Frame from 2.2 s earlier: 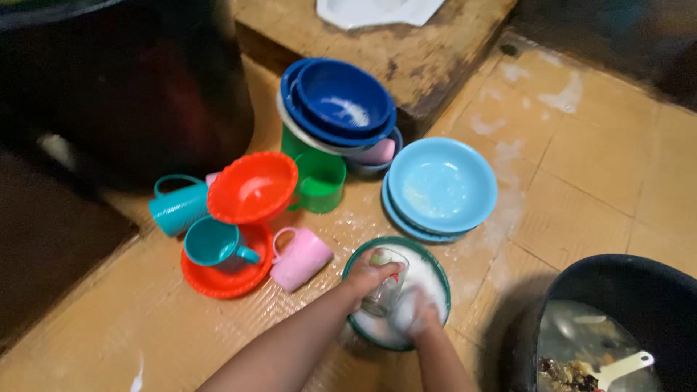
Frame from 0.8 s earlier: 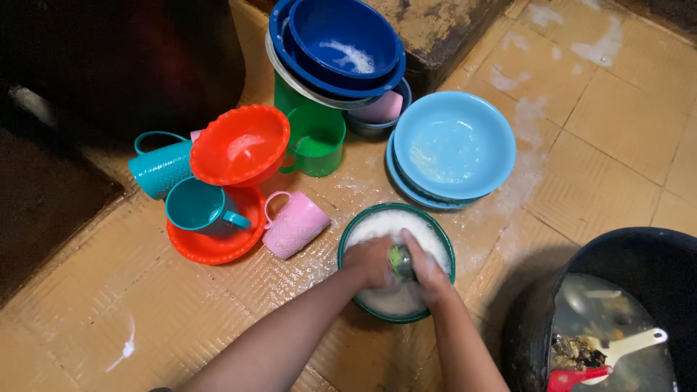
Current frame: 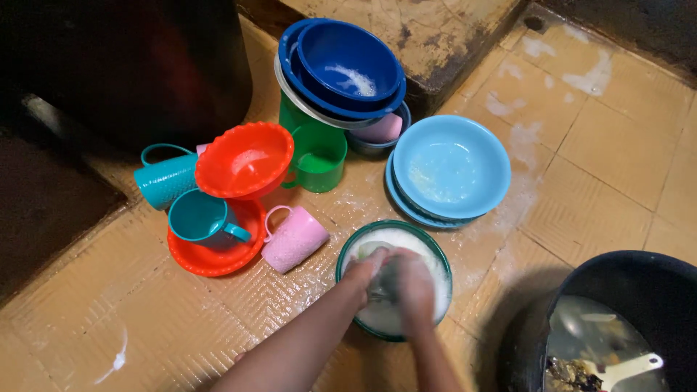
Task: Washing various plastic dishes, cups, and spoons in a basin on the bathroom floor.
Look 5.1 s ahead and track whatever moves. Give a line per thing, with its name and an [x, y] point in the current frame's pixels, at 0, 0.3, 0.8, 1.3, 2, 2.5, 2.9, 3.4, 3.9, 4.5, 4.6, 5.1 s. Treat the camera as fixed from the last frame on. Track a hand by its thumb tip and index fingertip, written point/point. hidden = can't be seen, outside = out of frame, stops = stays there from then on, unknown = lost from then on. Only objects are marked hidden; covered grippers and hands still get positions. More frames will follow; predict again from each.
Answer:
clear drinking glass: [383, 279] [390, 291] [390, 281] [399, 262] [403, 287] [397, 290] [383, 286] [346, 197] [341, 203] [325, 209] stops
dark green scouring pad: [394, 277] [411, 268] [412, 273] [424, 271] [404, 295] [405, 288] [413, 292] hidden hidden hidden [427, 295] hidden
left hand: [384, 250]/[374, 260] [394, 251]/[404, 266] [386, 249]/[401, 261] [390, 288]/[383, 248] [388, 295]/[415, 265] [402, 311]/[414, 272] [391, 253]/[397, 259] [367, 219]/[337, 176] [342, 212]/[320, 188] [462, 235]/[456, 193] [528, 264]/[532, 222] outside/[626, 382]
right hand: [388, 261]/[383, 253] [414, 240]/[400, 246] [437, 255]/[426, 261] [420, 258]/[412, 253] [402, 274]/[389, 270] [413, 262]/[400, 263] [421, 257]/[418, 252] [349, 196]/[355, 183] [352, 206]/[355, 191] [480, 226]/[471, 218] [551, 263]/[543, 252] [549, 387]/outside

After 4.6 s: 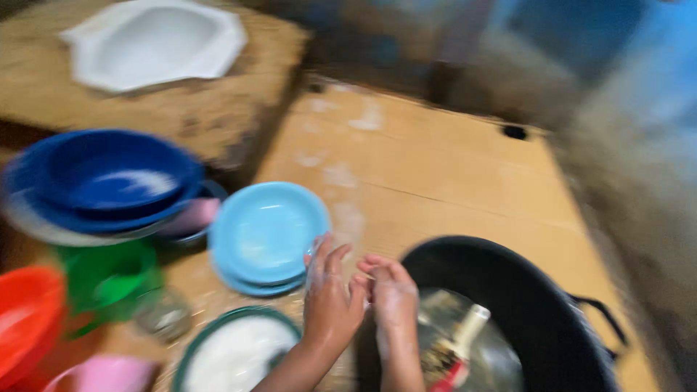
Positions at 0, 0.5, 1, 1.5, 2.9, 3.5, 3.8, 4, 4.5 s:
white plastic rice paddle: [468, 331] [468, 331] [468, 331] [479, 329] [475, 287] [464, 286] [457, 283] [447, 272] [441, 271]
red plastic spoon: [448, 380] [448, 380] [469, 372] [526, 377] [510, 364] [486, 325] [474, 313] [459, 299] [457, 294]
metal spoon: hidden hidden hidden hidden [484, 314] [411, 334] [397, 328] [387, 323] [384, 328]
left hand: [350, 282]/[338, 247] [471, 383]/[463, 331] [457, 344]/[471, 347] [448, 308]/[448, 308] [481, 299]/[464, 320] [468, 296]/[449, 315] [456, 307]/[441, 315] [436, 301]/[436, 306] [434, 298]/[431, 301]
right hand: [377, 268]/[369, 261] [440, 364]/[445, 370] outside outside/[490, 382] [472, 331]/[467, 336] [471, 304]/[463, 301] [463, 292]/[446, 299] [445, 313]/[438, 297] [404, 356]/[404, 343]

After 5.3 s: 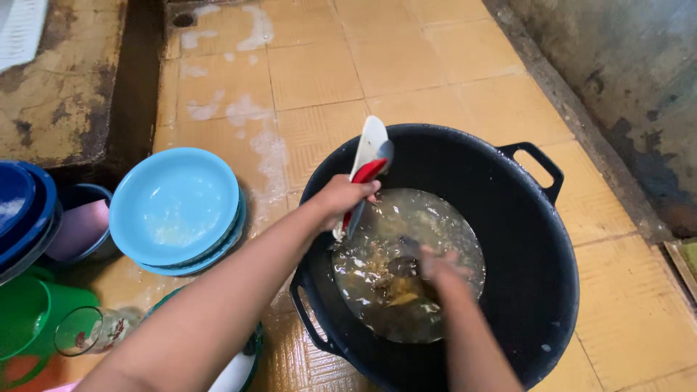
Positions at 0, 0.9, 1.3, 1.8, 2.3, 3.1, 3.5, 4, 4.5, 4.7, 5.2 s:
dark green scouring pad: hidden hidden [219, 349] [238, 362] [251, 371] [127, 386] [130, 378] [230, 354] [173, 356] [186, 337] [240, 347]
white plastic rice paddle: [369, 150] [372, 162] [250, 105] [137, 292] [131, 323] outside outside [151, 362] outside outside [165, 382]
red plastic spoon: [366, 176] [366, 191] [244, 142] [143, 316] [135, 348] [137, 356] outside outside outside outside outside
metal spoon: [381, 159] [386, 179] [275, 134] outside outside outside outside outside outside outside [131, 388]
left hand: [381, 186]/[371, 198] [375, 206]/[380, 208] [267, 160]/[269, 179] [164, 334]/[163, 348] [158, 369]/[154, 381] outside outside outside outside outside outside
right hand: [423, 242]/[451, 248] [390, 258]/[393, 237] [329, 189]/[328, 189] [186, 368]/[190, 326] [228, 350]/[254, 317] [133, 373]/[147, 358] [117, 369]/[143, 357] [230, 358]/[230, 332] [183, 343]/[189, 334] [183, 331]/[209, 320] [239, 322]/[245, 317]

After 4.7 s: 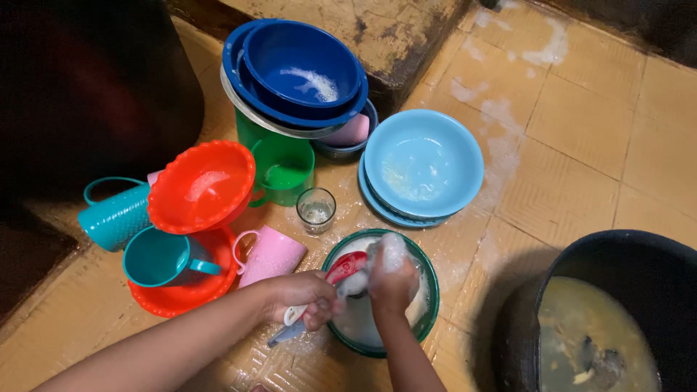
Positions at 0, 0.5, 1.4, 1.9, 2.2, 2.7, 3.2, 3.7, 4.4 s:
dark green scouring pad: [386, 255] [396, 289] [376, 275] [393, 282] [362, 258] [393, 274] [375, 267] [358, 277] [382, 282]
white plastic rice paddle: [296, 314] [361, 272] [348, 287] [347, 287] [340, 293] [360, 278] [341, 210] [345, 198] [350, 220]
red plastic spoon: [345, 268] [339, 299] [344, 314] [334, 317] [341, 326] [348, 304] [339, 238] [338, 219] [348, 254]
metal spoon: [348, 285] [340, 258] [347, 263] [335, 271] [337, 278] [339, 270] [353, 233] [352, 218] [362, 248]
left hand: [336, 304]/[334, 306] [312, 283]/[316, 272] [329, 320]/[324, 280] [321, 331]/[314, 286] [326, 328]/[324, 296] [330, 314]/[324, 296] [353, 245]/[363, 266] [360, 238]/[385, 252] [346, 260]/[354, 270]
right hand: [379, 247]/[390, 252] [403, 271]/[402, 269] [367, 267]/[370, 246] [403, 273]/[387, 271] [357, 246]/[366, 254] [398, 259]/[403, 268] [394, 250]/[378, 253] [356, 277]/[370, 254] [382, 282]/[394, 274]

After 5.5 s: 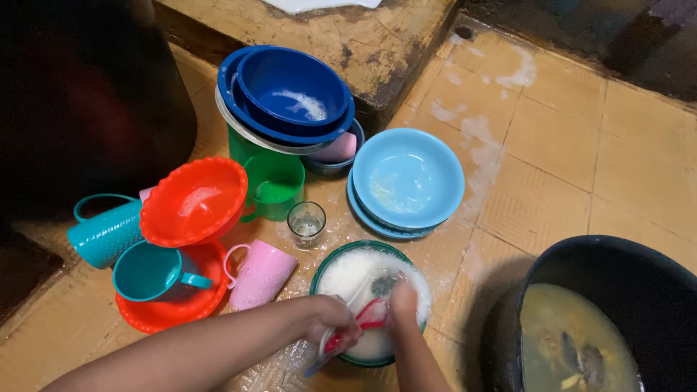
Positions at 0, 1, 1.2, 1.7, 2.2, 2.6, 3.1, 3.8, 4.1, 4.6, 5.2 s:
dark green scouring pad: [384, 285] [367, 277] [375, 291] [387, 311] [385, 299] [385, 299] [385, 299] [385, 299] [385, 299] [385, 299] hidden
white plastic rice paddle: [359, 296] [330, 327] [332, 327] [349, 271] [262, 149] [179, 144] [175, 173] [201, 204] stops
red plastic spoon: [364, 319] [339, 315] [337, 315] [308, 292] [257, 252] [190, 212] [205, 211] [222, 210] stops
metal spoon: [320, 360] [327, 350] [325, 351] [328, 370] [244, 182] [163, 163] hidden hidden hidden hidden hidden
left hand: [359, 336]/[358, 334] [356, 318]/[355, 317] [358, 315]/[357, 317] [368, 293]/[362, 310] [277, 208]/[279, 221] [202, 178]/[208, 188] [205, 201]/[200, 207] [324, 221]/[321, 209] [383, 267]/[382, 250] [172, 172]/[162, 162] [91, 136]/[88, 137]
right hand: [396, 278]/[390, 277] [349, 280]/[360, 282] [373, 276]/[380, 278] [403, 298]/[399, 291] [260, 175]/[250, 192] [157, 162]/[165, 188] [188, 198]/[180, 202] [331, 216]/[332, 204] [409, 256]/[402, 256] [333, 273]/[325, 271] [160, 177]/[159, 180]

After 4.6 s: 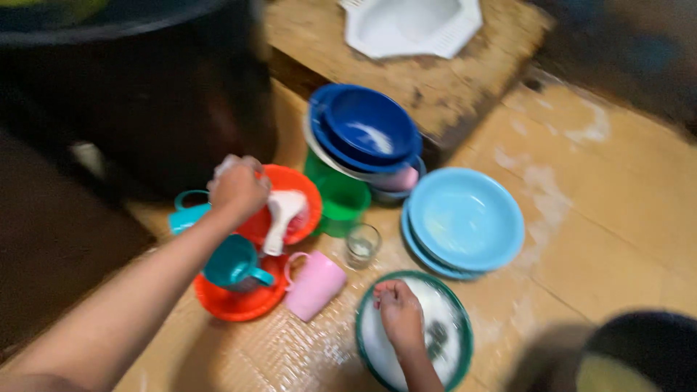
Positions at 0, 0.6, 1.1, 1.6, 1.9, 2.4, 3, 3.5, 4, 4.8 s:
white plastic rice paddle: [282, 216] [282, 216] [282, 216] [282, 216] [282, 216] [282, 216] [282, 216] [282, 216] [272, 215] [252, 212]
lime green plastic bowl: hidden [71, 2] [71, 2] outside outside outside outside [327, 63] [303, 181] [374, 202]
red scalloped plastic bowl: [279, 205] [279, 205] [279, 205] [279, 205] [279, 205] [279, 205] [279, 205] [279, 205] [279, 205] [250, 145]
left hand: [266, 179]/[260, 169] [224, 143]/[220, 143] outside outside outside outside outside [258, 79]/[290, 69] [259, 194]/[265, 182] [236, 161]/[233, 157]
right hand: [384, 292]/[377, 289] [261, 181]/[258, 184] [192, 50]/[191, 49] [103, 6]/[104, 6] outside [182, 22]/[184, 17] [285, 91]/[277, 82] [349, 151]/[340, 150] [319, 183]/[312, 188] [385, 233]/[374, 229]

